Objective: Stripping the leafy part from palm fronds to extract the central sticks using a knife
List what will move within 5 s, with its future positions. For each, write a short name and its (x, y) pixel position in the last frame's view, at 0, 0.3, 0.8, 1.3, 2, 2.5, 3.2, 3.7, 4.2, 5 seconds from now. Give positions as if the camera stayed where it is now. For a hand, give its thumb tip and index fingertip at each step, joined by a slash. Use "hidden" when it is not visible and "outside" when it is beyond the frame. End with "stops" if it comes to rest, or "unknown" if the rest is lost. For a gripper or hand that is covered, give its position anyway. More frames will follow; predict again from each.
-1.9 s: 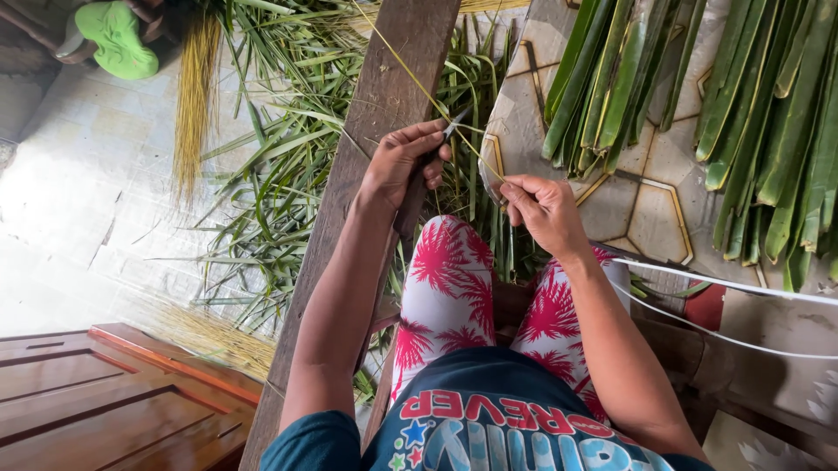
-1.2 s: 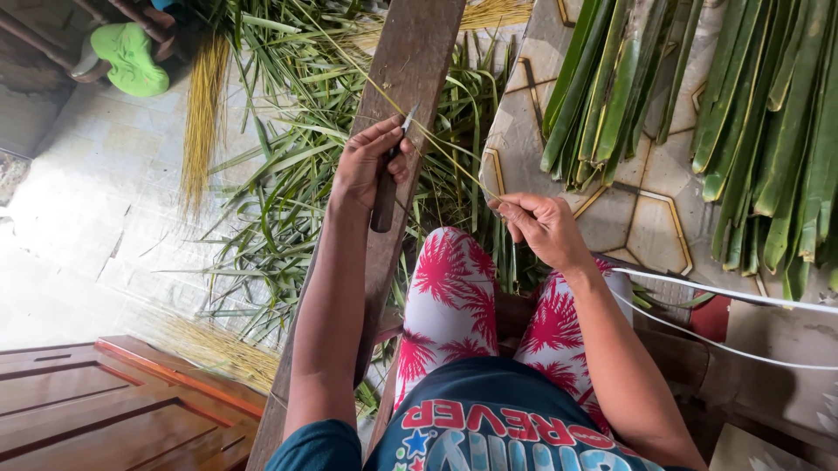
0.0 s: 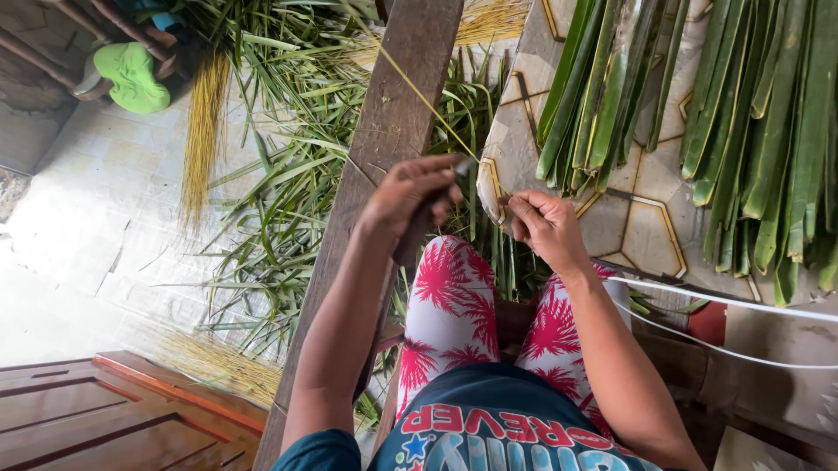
small knife with dark wooden handle: (431, 207) (462, 222) (426, 199) (363, 176) (454, 218) (449, 209) (346, 166) (459, 224) (435, 204) (352, 169)
thin yellow palm midrib stick: (412, 86) (413, 86) (404, 104) (379, 124) (414, 82) (406, 81) (377, 110) (423, 80) (407, 96) (417, 89)
left hand: (447, 176)/(456, 160) (484, 197)/(493, 185) (441, 169)/(446, 157) (363, 138)/(367, 124) (475, 191)/(486, 177) (467, 178)/(472, 167) (338, 126)/(337, 109) (481, 200)/(494, 185) (447, 173)/(453, 160) (344, 131)/(344, 112)

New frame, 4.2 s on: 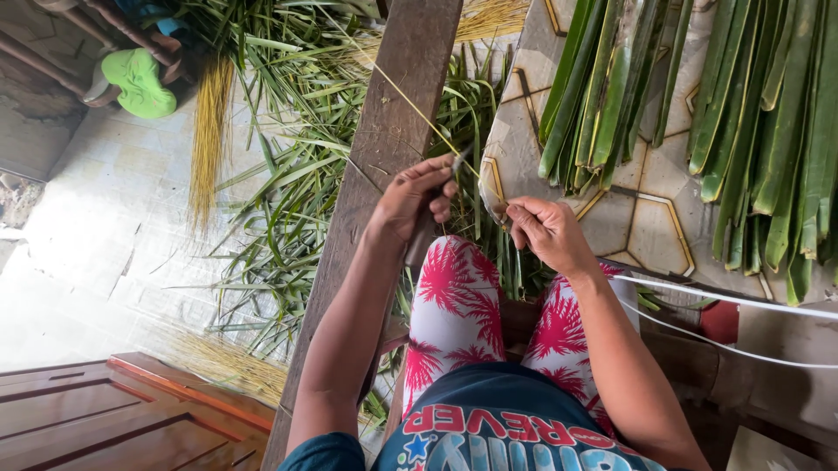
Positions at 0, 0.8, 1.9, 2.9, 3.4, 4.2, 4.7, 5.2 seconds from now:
small knife with dark wooden handle: (435, 204) (351, 171) (440, 196) (453, 212) (456, 207) (519, 201) (455, 187) (463, 203)
thin yellow palm midrib stick: (403, 96) (413, 89) (501, 73) (501, 76) (589, 80) (687, 170) hidden hidden
left hand: (445, 172)/(452, 159) (342, 132)/(341, 114) (467, 179)/(463, 180) (479, 186)/(479, 184) (491, 194)/(496, 194) (559, 203)/(567, 201) (465, 140)/(479, 138) (476, 175)/(480, 174)
right hand: (508, 208)/(496, 217) (513, 201)/(499, 211) (509, 194)/(497, 195) (501, 287)/(496, 254) unknown

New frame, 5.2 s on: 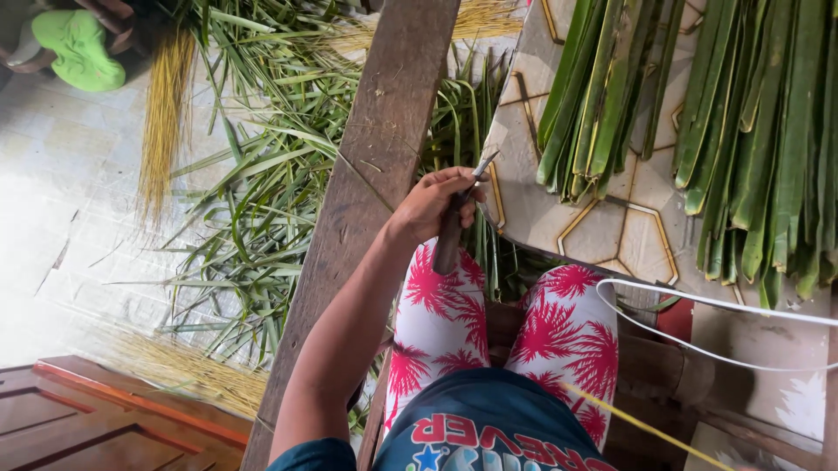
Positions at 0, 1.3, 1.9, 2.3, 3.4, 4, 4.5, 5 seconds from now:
small knife with dark wooden handle: (460, 207) (452, 208) (447, 206) (445, 210) (410, 186) (406, 189) (429, 200) (395, 184)
thin yellow palm midrib stick: hidden (531, 271) (533, 271) (535, 271) (545, 281) (543, 275) (546, 274) (549, 278)
left hand: (474, 179)/(478, 178) (471, 182)/(482, 172) (467, 183)/(474, 177) (468, 188)/(475, 180) (424, 153)/(425, 135) (418, 159)/(422, 138) (451, 173)/(460, 160) (410, 152)/(416, 136)

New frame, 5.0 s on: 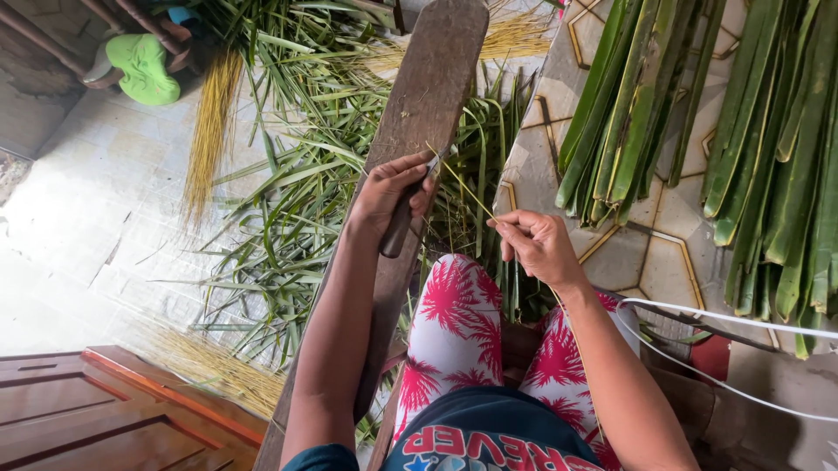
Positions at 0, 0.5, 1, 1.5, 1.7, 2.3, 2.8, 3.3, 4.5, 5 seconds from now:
small knife with dark wooden handle: (410, 199) (405, 195) (448, 230) (437, 215) (412, 204) (383, 176) (451, 230) (404, 201) (395, 197) (420, 217)
left hand: (424, 169)/(432, 154) (411, 161)/(415, 144) (469, 204)/(483, 190) (454, 188)/(465, 177) (423, 171)/(432, 159) (382, 150)/(384, 134) (475, 208)/(487, 194) (413, 166)/(421, 153) (403, 160)/(410, 148) (443, 192)/(438, 165)

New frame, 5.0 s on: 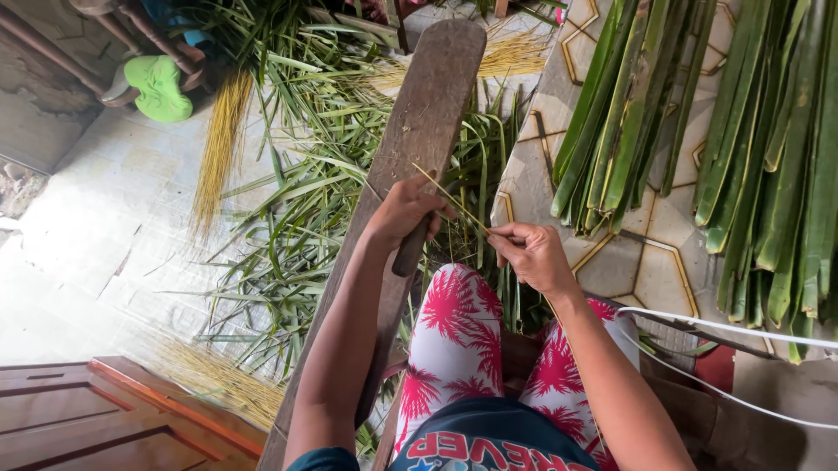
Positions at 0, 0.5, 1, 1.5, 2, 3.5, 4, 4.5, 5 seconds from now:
small knife with dark wooden handle: (422, 225) (412, 213) (410, 207) (431, 154) (247, 111) (165, 421) (268, 246) (455, 223) (457, 221)
thin yellow palm midrib stick: (550, 307) (547, 303) (545, 301) (548, 299) (487, 208) hidden hidden hidden hidden
left hand: (444, 201)/(440, 175) (446, 213)/(449, 202) (455, 178)/(443, 194) (480, 173)/(486, 171) (267, 111)/(290, 104) (181, 390)/(156, 411) (278, 215)/(279, 213) (469, 194)/(477, 196) (469, 194)/(478, 197)
right hand: (491, 241)/(485, 233) (499, 225)/(494, 220) (507, 217)/(501, 211) (507, 222)/(500, 218) (504, 228)/(495, 229) (498, 226)/(491, 229) (495, 222)/(489, 225) (491, 236)/(482, 237) (662, 447)/(641, 429)

